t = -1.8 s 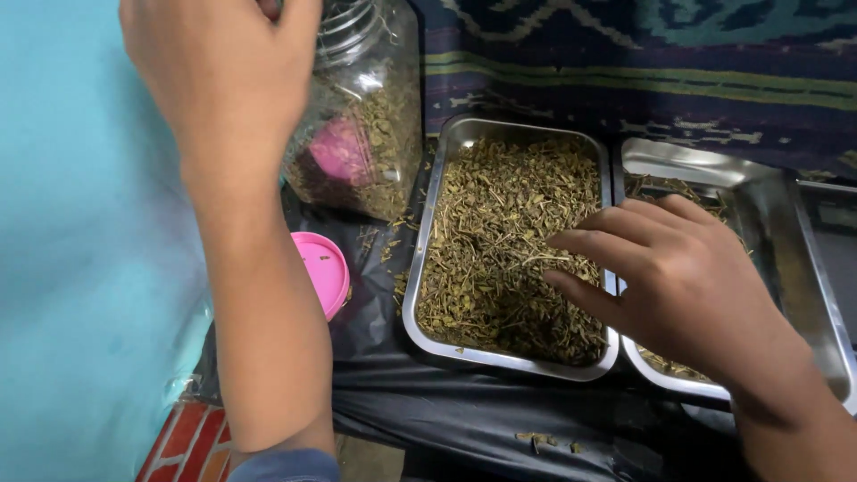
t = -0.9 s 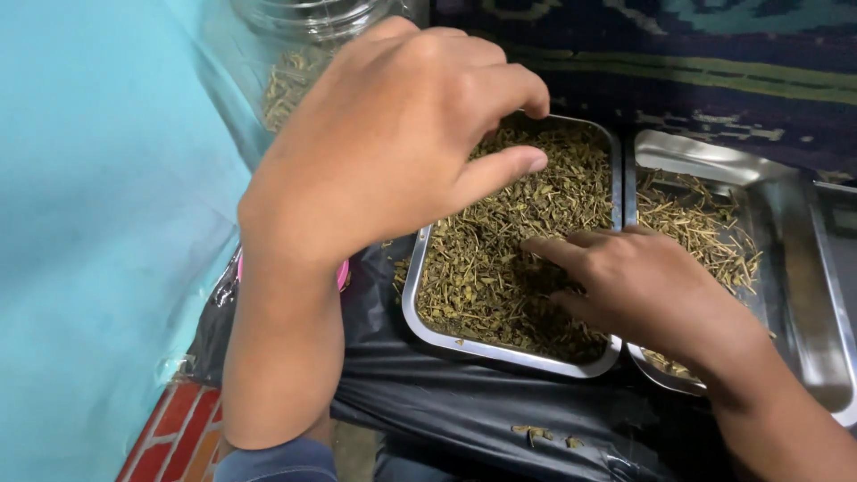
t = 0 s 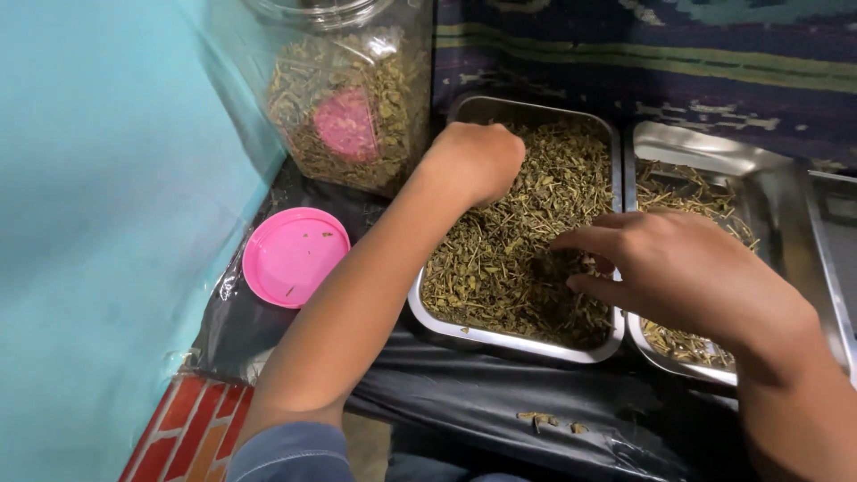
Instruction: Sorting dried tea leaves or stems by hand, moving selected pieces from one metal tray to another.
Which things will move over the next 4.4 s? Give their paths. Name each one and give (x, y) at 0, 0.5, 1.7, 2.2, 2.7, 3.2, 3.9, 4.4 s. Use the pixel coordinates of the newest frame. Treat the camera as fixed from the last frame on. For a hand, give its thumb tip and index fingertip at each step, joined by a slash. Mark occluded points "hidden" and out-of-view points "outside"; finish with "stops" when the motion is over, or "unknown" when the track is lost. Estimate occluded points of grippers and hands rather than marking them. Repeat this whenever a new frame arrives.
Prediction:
curved pale tea stem: hidden hidden hidden hidden hidden (567, 205) (607, 199) (640, 178)
left hand: (478, 166)/(490, 178) (470, 156)/(481, 183) (518, 191)/(486, 178) (527, 198)/(511, 180) (528, 206)/(518, 190) (541, 234)/(561, 194) (590, 205)/(583, 197) (545, 215)/(525, 198)
right hand: (578, 284)/(554, 248) (603, 270)/(593, 226) (662, 218)/(672, 195) (573, 247)/(585, 246) (558, 245)/(571, 250) (588, 217)/(595, 217) (615, 220)/(604, 197) (663, 204)/(666, 195)

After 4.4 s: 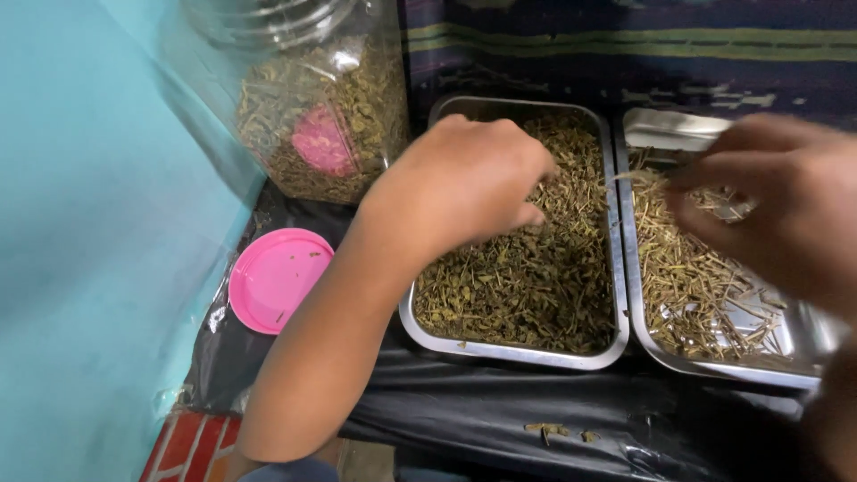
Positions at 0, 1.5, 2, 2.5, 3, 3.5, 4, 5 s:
dried tea sprig with leaf: hidden hidden hidden hidden hidden (529, 265) (562, 217) (568, 220)
left hand: (535, 221)/(512, 205) (535, 216)/(512, 193) (538, 223)/(514, 196) (541, 224)/(518, 197) (541, 223)/(520, 198) (544, 227)/(525, 199) (554, 235)/(517, 224) (568, 246)/(525, 223)
right hand: (658, 201)/(661, 191) (575, 289)/(546, 261) (560, 280)/(577, 281) (570, 264)/(563, 249) (528, 303)/(506, 252) (534, 278)/(535, 262) (566, 231)/(576, 206) (573, 233)/(573, 218)

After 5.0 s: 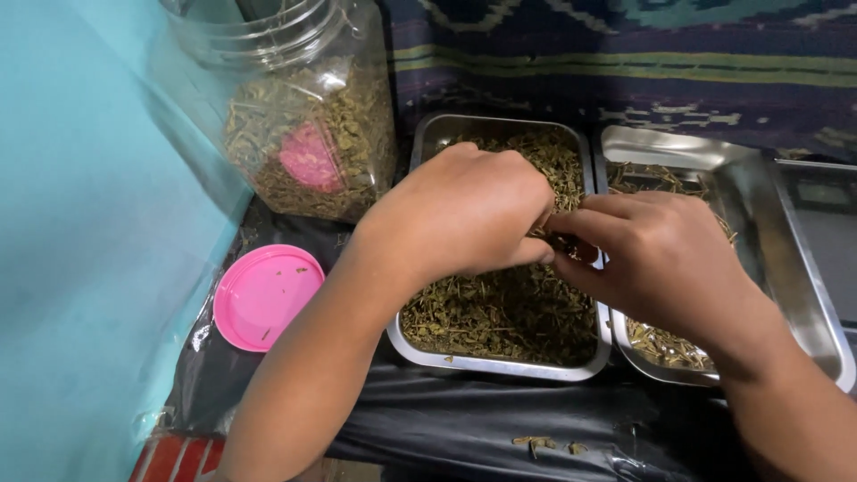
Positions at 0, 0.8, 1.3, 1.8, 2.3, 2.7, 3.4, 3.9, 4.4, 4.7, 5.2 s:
straw-colored tea stem: hidden hidden hidden hidden hidden hidden hidden (538, 295) (573, 241) (571, 240) (609, 213)
left hand: (548, 259)/(506, 238) (547, 257)/(513, 247) (544, 249)/(538, 221) (537, 247)/(539, 206) (533, 243)/(534, 204) (534, 246)/(532, 206) (537, 250)/(539, 205) (540, 244)/(538, 213) (580, 275)/(532, 250) (555, 239)/(515, 246) (582, 220)/(526, 241)
right hand: (553, 247)/(552, 232) (540, 285)/(547, 275) (542, 312)/(529, 306) (542, 310)/(523, 305) (541, 312)/(524, 302) (543, 309)/(521, 296) (541, 309)/(517, 295) (555, 297)/(545, 290) (578, 250)/(570, 229) (566, 251)/(568, 236) (614, 234)/(608, 217)

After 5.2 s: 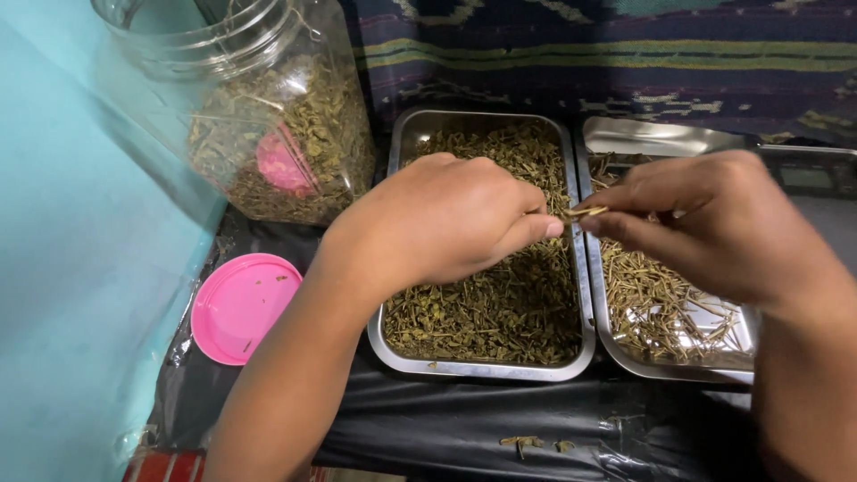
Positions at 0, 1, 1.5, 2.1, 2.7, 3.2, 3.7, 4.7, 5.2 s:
small dried tea leaf piece: hidden hidden hidden (521, 239) (540, 230) hidden hidden hidden hidden
left hand: (557, 222)/(502, 244) (495, 255)/(484, 228) (475, 254)/(477, 251) (521, 252)/(495, 249) (526, 232)/(525, 219) outside outside (473, 232)/(469, 154) (505, 250)/(503, 204)
right hand: (591, 233)/(585, 215) (571, 270)/(564, 236) (524, 279)/(531, 277) (531, 255)/(528, 239) (546, 240)/(548, 229) (526, 279)/(520, 259) (526, 302)/(515, 261) (498, 308)/(505, 287) (501, 313)/(512, 287)

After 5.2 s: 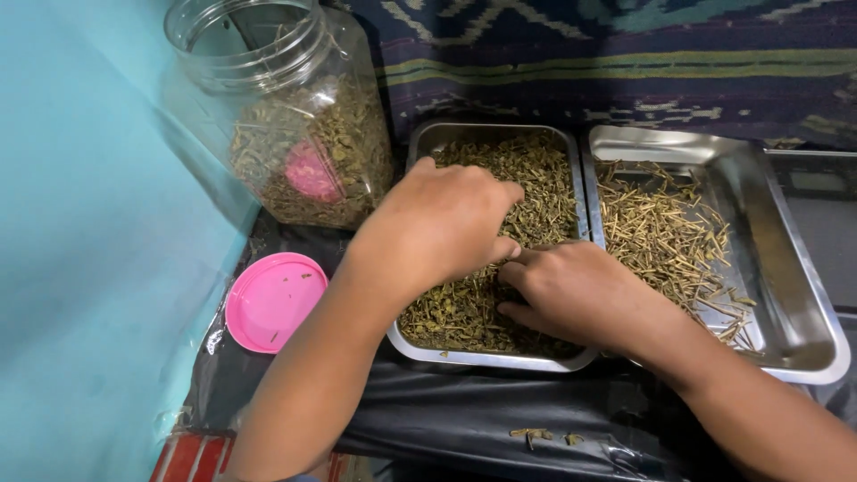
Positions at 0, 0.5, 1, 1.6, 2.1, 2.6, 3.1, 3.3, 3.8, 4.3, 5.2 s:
left hand: (510, 244)/(509, 204) (513, 245)/(503, 204) (510, 247)/(509, 209) (517, 257)/(511, 219) (519, 258)/(512, 218) (519, 250)/(510, 232) (520, 252)/(509, 235) (521, 252)/(512, 234) (516, 233)/(507, 222) (529, 232)/(527, 210) (535, 263)/(526, 241)
right hand: (510, 310)/(521, 286) (509, 304)/(517, 286) (508, 302)/(518, 285) (508, 304)/(526, 290) (506, 301)/(525, 291) (509, 304)/(527, 288) (505, 304)/(524, 288) (505, 304)/(524, 289) (516, 283)/(527, 274) (539, 241)/(551, 227) (535, 250)/(550, 240)

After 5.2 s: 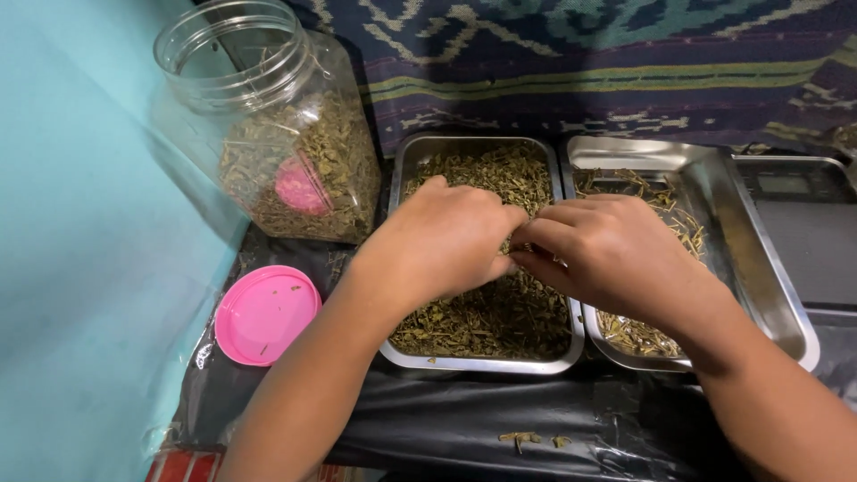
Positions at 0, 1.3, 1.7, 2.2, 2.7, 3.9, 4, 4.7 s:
thin brown tea stem: (510, 246) (515, 251) (515, 249) (512, 252) (536, 241) (543, 261) (542, 252) (570, 199)
left hand: (514, 269)/(505, 248) (511, 263)/(509, 248) (505, 260)/(503, 251) (505, 258)/(486, 259) (531, 247)/(502, 257) (532, 259)/(511, 263) (527, 256)/(513, 256) (532, 241)/(501, 241)
right hand: (513, 256)/(527, 246) (517, 253)/(535, 249) (517, 251)/(536, 249) (513, 256)/(526, 246) (539, 248)/(544, 230) (543, 261)/(550, 243) (552, 258)/(551, 234) (576, 206)/(547, 213)

